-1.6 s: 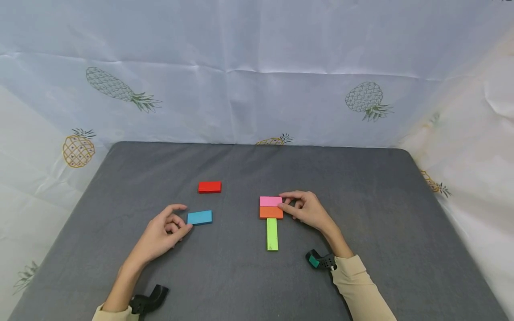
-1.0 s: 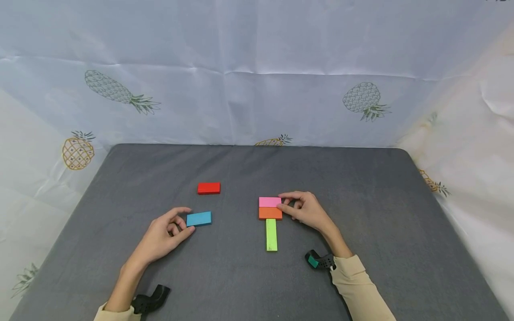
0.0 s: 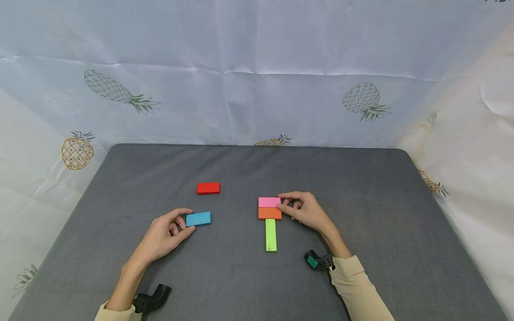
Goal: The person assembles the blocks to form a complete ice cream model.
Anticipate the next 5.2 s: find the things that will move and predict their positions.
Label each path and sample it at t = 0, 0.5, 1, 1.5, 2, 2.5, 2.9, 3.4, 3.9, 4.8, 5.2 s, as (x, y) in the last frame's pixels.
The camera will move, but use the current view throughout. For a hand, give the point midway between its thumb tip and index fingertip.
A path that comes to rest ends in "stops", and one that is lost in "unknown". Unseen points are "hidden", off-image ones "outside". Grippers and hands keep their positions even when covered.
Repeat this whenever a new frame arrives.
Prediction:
blue block: (198, 218) (199, 217) (209, 210) (226, 204) (238, 198) (245, 194) (248, 192) (253, 192) (257, 192) stops
left hand: (191, 224) (192, 224) (201, 217) (220, 210) (231, 204) (239, 199) (242, 196) (248, 195) stops

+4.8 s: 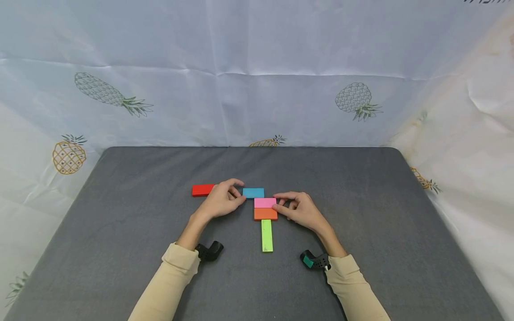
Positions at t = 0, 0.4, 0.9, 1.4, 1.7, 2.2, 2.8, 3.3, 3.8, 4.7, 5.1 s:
blue block: (254, 193) (254, 193) (259, 193) (262, 193) stops
left hand: (244, 194) (244, 195) (250, 195) stops
right hand: (274, 205) (274, 204) (274, 205) (274, 205) (274, 205) (274, 205) (274, 206) (275, 206) (275, 192) stops

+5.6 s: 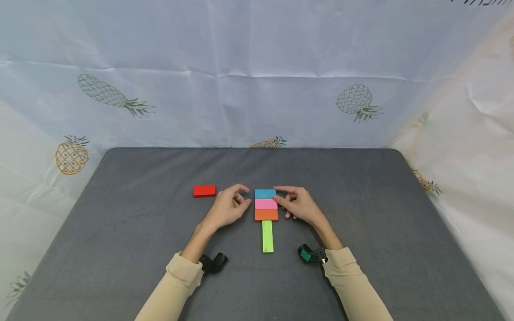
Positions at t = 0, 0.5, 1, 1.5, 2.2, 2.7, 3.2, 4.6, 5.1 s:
red block: (205, 191) (205, 191) (205, 191) (205, 191) (205, 191) (205, 191) (205, 190) (211, 187) (226, 185)
left hand: (249, 199) (240, 205) (222, 206) (207, 203) (194, 195) (195, 193) (195, 193) (202, 190) (218, 187)

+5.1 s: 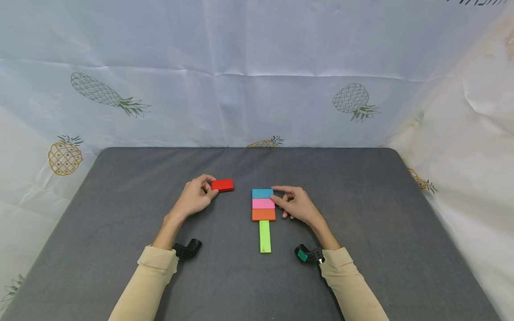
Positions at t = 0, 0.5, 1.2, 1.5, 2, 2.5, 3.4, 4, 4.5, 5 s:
red block: (222, 185) (232, 184) (241, 183) (244, 184) (250, 185) (250, 184) (256, 184) (261, 184) stops
left hand: (215, 187) (225, 186) (234, 185) (237, 185) (243, 186) (239, 184) (246, 185) (251, 185) stops

